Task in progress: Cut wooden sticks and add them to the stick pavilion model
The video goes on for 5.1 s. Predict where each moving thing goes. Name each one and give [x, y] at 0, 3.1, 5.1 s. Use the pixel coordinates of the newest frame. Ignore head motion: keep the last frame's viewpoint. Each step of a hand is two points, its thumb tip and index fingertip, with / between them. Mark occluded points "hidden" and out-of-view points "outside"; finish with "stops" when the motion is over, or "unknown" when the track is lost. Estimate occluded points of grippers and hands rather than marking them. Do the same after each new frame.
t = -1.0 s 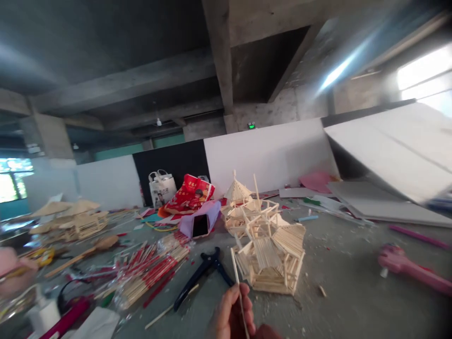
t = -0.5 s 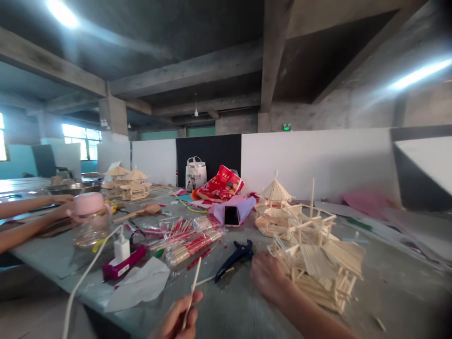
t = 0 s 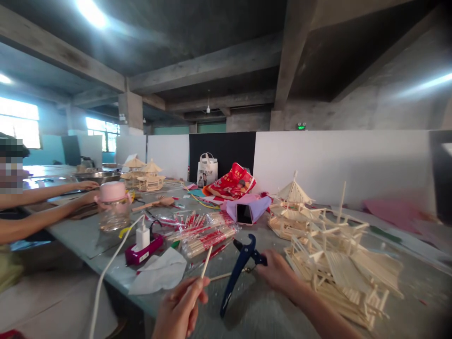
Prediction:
dark blue cutting pliers: [244, 258] [287, 303] hidden
thin wooden stick: [203, 272] [267, 280] [263, 279]
left hand: [205, 278]/[208, 281] [257, 297]/[261, 302] [256, 285]/[259, 296]
right hand: [256, 260]/[259, 263] [305, 329]/[313, 338] unknown

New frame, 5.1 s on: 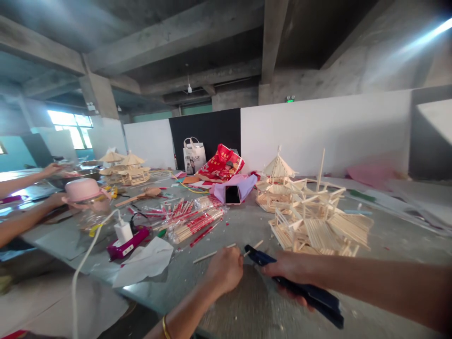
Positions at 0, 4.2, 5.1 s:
thin wooden stick: [246, 253] [232, 201] [242, 224]
left hand: [239, 259]/[243, 269] [231, 209]/[228, 206] [239, 223]/[234, 219]

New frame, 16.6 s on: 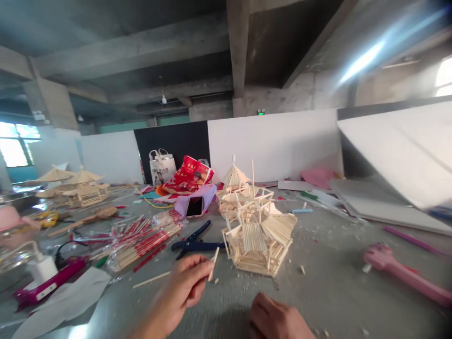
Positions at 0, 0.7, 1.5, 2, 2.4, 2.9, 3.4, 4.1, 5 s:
thin wooden stick: [213, 265] [237, 250] [238, 265] [241, 251] [241, 246] [242, 244] [242, 241] stops
left hand: [213, 260]/[210, 275] [240, 244]/[235, 256] [238, 268]/[240, 282] [241, 244]/[235, 253] stops
right hand: [257, 324]/[252, 329] [241, 260]/[240, 270] [241, 275]/[243, 297] [246, 264]/[247, 282] [243, 253]/[244, 268] [243, 249]/[243, 262] [243, 249]/[242, 263] [241, 252]/[242, 264] [241, 256]/[242, 268]

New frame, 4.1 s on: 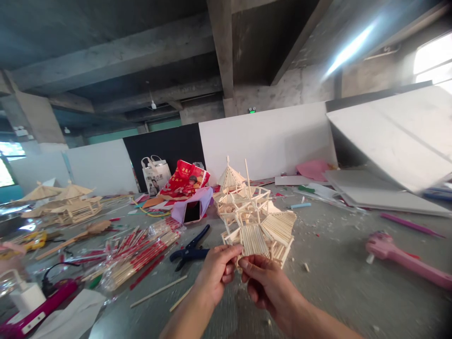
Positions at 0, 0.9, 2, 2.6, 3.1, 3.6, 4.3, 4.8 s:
right hand: [242, 257]/[243, 269] [241, 262]/[244, 274] [241, 263]/[244, 274] [241, 263]/[245, 276] [241, 265]/[243, 276] stops

